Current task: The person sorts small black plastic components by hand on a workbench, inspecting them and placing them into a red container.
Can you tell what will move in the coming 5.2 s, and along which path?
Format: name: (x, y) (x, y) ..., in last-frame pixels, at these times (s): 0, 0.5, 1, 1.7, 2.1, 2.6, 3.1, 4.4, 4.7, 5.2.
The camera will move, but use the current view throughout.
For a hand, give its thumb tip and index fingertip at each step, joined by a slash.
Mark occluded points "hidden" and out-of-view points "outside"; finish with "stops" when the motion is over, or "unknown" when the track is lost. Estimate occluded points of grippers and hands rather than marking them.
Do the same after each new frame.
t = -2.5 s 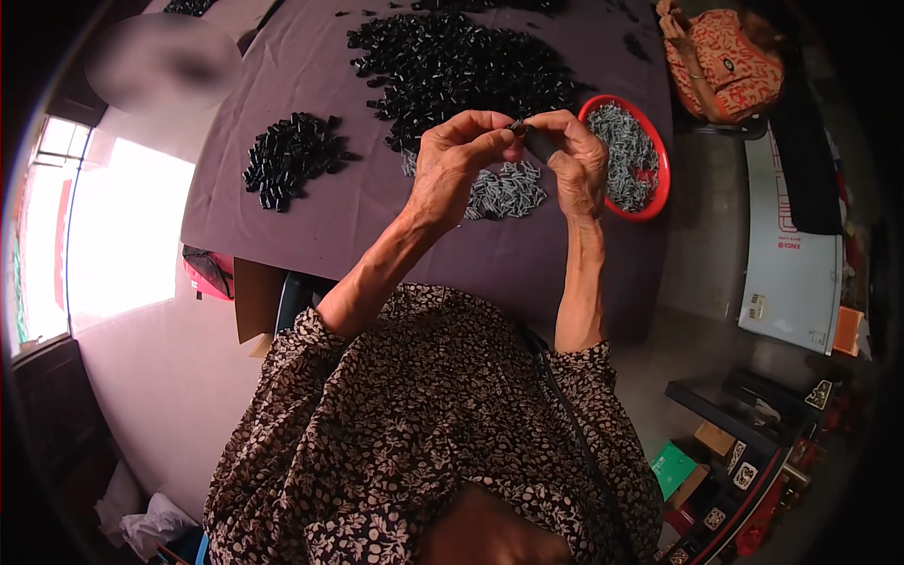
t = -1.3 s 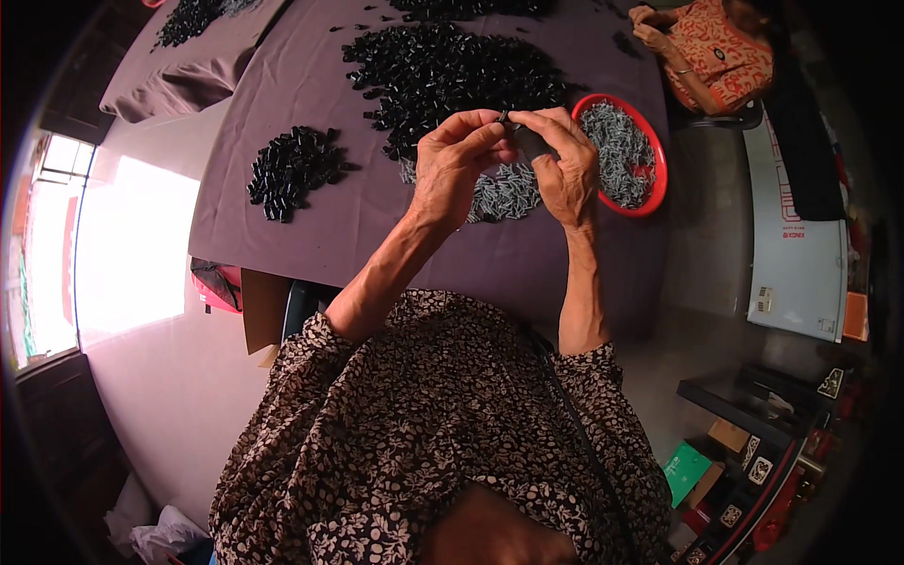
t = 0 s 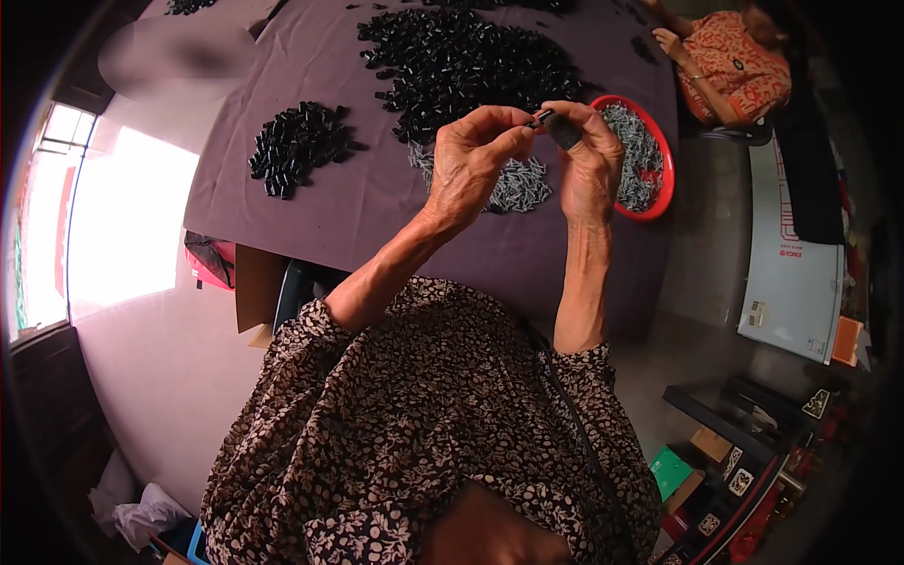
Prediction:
small black plastic shell: (538, 120) (527, 124) (515, 136) (509, 172) (510, 170) hidden hidden (471, 159) (467, 158) (519, 160)
left hand: (529, 131)/(530, 122) (522, 131)/(524, 122) (506, 136)/(512, 140) (501, 169)/(504, 174) (504, 171)/(506, 174) (507, 180)/(508, 185) (459, 155)/(459, 155) (465, 160)/(470, 163) (460, 158)/(464, 160) (510, 158)/(516, 153)
right hand: (556, 120)/(550, 104) (539, 125)/(535, 116) (527, 156)/(520, 118) (518, 192)/(512, 162) (519, 189)/(517, 169) (517, 188)/(522, 186) (514, 164)/(502, 146) (543, 171)/(535, 154) (559, 180)/(546, 163) (544, 162)/(539, 149)

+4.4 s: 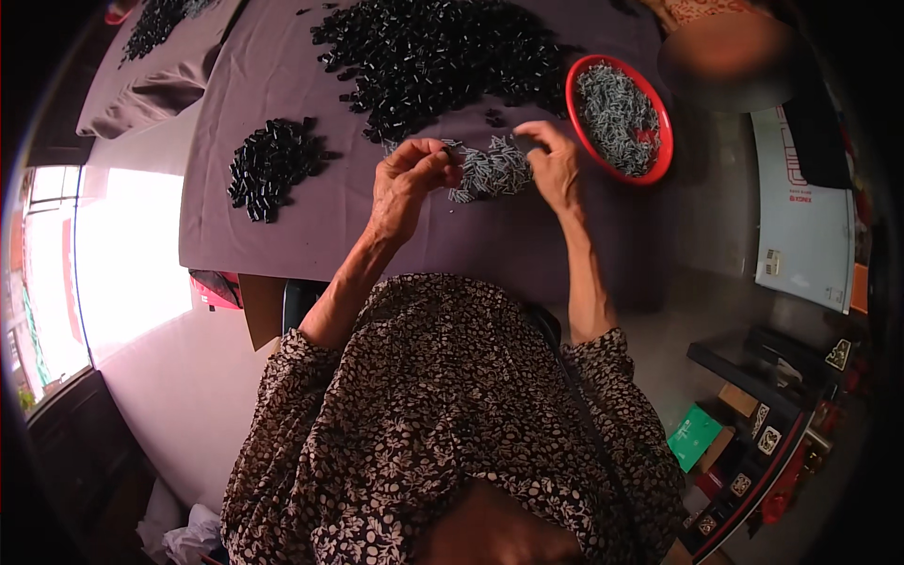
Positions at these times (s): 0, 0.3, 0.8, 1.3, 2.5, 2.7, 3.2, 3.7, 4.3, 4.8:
small black plastic shell: (448, 150) (444, 148) (497, 143) (498, 141) (497, 129) (496, 130) (494, 136) (472, 147) (461, 138) (499, 126)
left hand: (441, 152)/(447, 154) (436, 150)/(442, 150) (487, 143)/(494, 136) (491, 144)/(496, 139) (486, 133)/(494, 127) (486, 132)/(494, 127) (492, 138)/(496, 132) (466, 151)/(470, 150) (458, 143)/(461, 141) (495, 129)/(500, 127)
right hand: (530, 147)/(518, 130) (549, 152)/(533, 136) (524, 141)/(517, 128) (522, 144)/(513, 122) (527, 137)/(515, 121) (527, 137)/(514, 121) (518, 146)/(509, 129) (543, 130)/(525, 109) (530, 112)/(520, 102) (545, 139)/(527, 119)

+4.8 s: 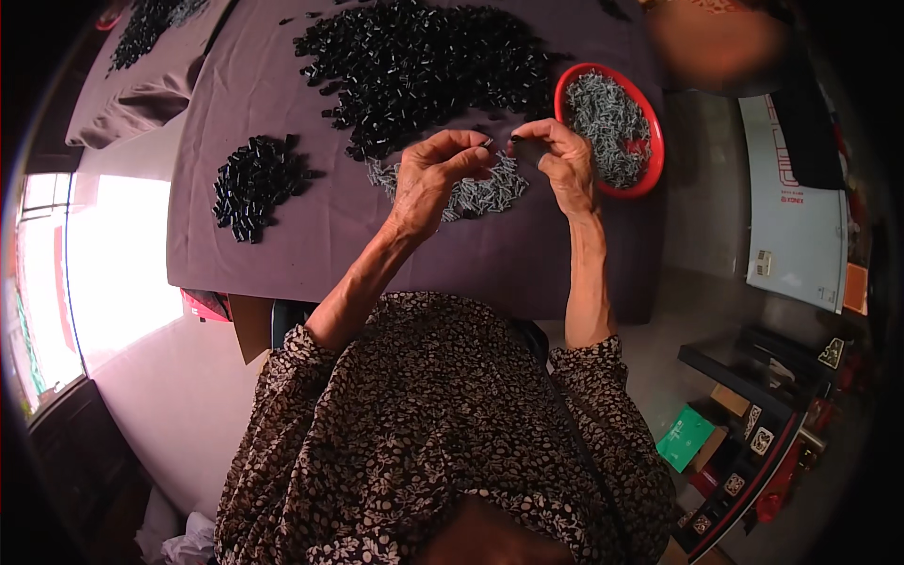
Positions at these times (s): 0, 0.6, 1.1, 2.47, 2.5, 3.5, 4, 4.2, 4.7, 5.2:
small black plastic shell: hidden hidden hidden hidden hidden (494, 133) (491, 136) (491, 135) (442, 127) (453, 143)
left hand: (483, 148)/(488, 145) (494, 158)/(497, 151) (492, 156)/(494, 147) (494, 170)/(498, 174) (496, 172)/(499, 177) (284, 164)/(278, 155) (414, 155)/(409, 138) (489, 140)/(489, 134) (434, 126)/(437, 123) (446, 143)/(448, 137)
right hand: (534, 156)/(516, 135) (543, 164)/(517, 133) (538, 164)/(506, 136) (508, 183)/(513, 176) (509, 185)/(515, 179) (510, 136)/(499, 124) (509, 141)/(500, 128) (517, 139)/(500, 128) (496, 140)/(486, 128) (530, 153)/(515, 139)

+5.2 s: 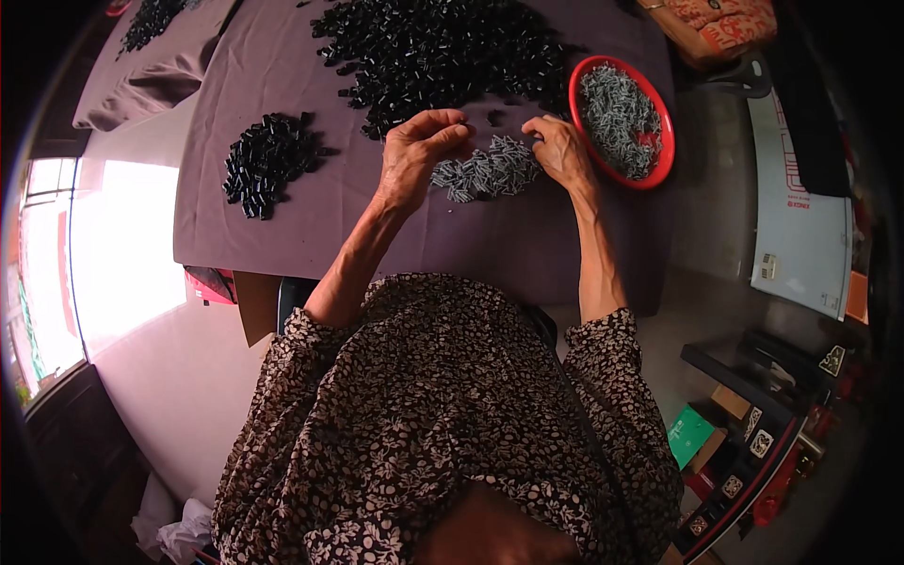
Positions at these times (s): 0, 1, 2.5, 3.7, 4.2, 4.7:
small black plastic shell: (468, 126) (483, 126) (499, 145) (472, 146) (483, 141) (493, 136)
small gray pin: hidden (492, 125) (505, 142) hidden hidden hidden
left hand: (461, 125)/(463, 120) (470, 124)/(483, 122) (499, 151)/(499, 148) (466, 149)/(469, 145) (477, 142)/(478, 137) (487, 142)/(493, 136)
right hand: (542, 141)/(527, 127) (528, 143)/(501, 121) (541, 149)/(510, 128) (537, 105)/(530, 89) (523, 132)/(512, 118) (527, 146)/(508, 125)

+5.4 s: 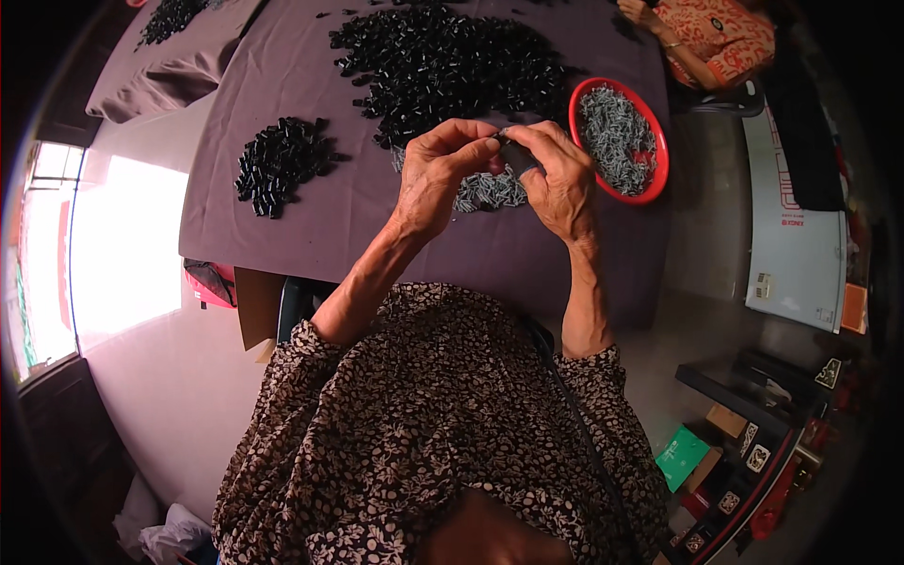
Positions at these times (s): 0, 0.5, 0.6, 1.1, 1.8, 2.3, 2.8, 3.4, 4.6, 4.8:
small black plastic shell: (499, 137) (492, 131) (493, 135) (500, 138) (524, 131) (521, 132) (518, 140) (517, 161) hidden hidden
small black plastic shell: (503, 136) (494, 129) (495, 133) (502, 136) (528, 127) (523, 129) (521, 138) (518, 161) hidden hidden
left hand: (493, 143)/(496, 138) (481, 132)/(490, 127) (484, 135)/(489, 131) (490, 138)/(492, 130) (519, 141)/(522, 135) (516, 142)/(518, 133) (509, 144)/(515, 149) (510, 163)/(516, 168) (515, 216)/(514, 224) (495, 200)/(496, 205)
right hand: (535, 166)/(512, 132) (524, 160)/(506, 133) (524, 159)/(505, 135) (523, 158)/(511, 141) (543, 130)/(536, 120) (537, 139)/(532, 128) (525, 154)/(533, 127) (528, 183)/(519, 153) (520, 227)/(528, 218) (512, 217)/(517, 206)

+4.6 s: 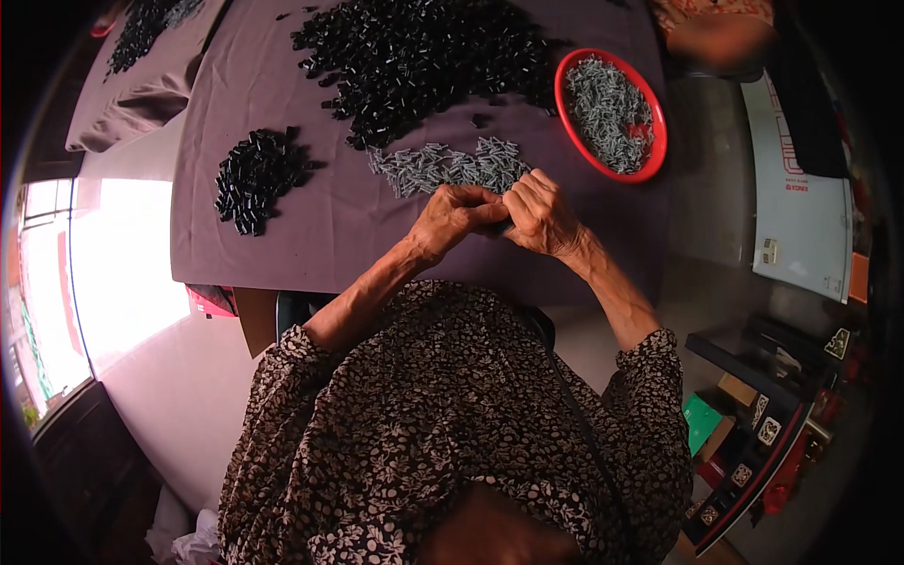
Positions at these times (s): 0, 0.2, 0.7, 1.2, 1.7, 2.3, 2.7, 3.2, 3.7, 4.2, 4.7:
small black plastic shell: (480, 120) (480, 120) (478, 119) (473, 121) (418, 95) (427, 117) (440, 124) (462, 123) (458, 113) (445, 110) (452, 116)
small gray pin: hidden hidden hidden hidden hidden hidden (496, 114) (485, 109) (465, 113) (456, 110) (459, 117)
left hand: (501, 207)/(502, 214) (479, 193)/(481, 196) (263, 162)/(257, 154) (448, 136)/(448, 124) (406, 99)/(414, 92) (422, 121)/(423, 114) (442, 129)/(442, 123) (458, 129)/(462, 121) (460, 125)/(459, 118) (445, 115)/(443, 111) (443, 118)/(443, 116)
right hand: (510, 216)/(516, 207) (501, 205)/(504, 194) (501, 125)/(483, 113) (497, 137)/(483, 124) (495, 126)/(484, 119) (515, 119)/(502, 107) (500, 119)/(499, 113) (502, 114)/(489, 100) (495, 131)/(464, 98) (479, 120)/(468, 107) (490, 125)/(469, 109)

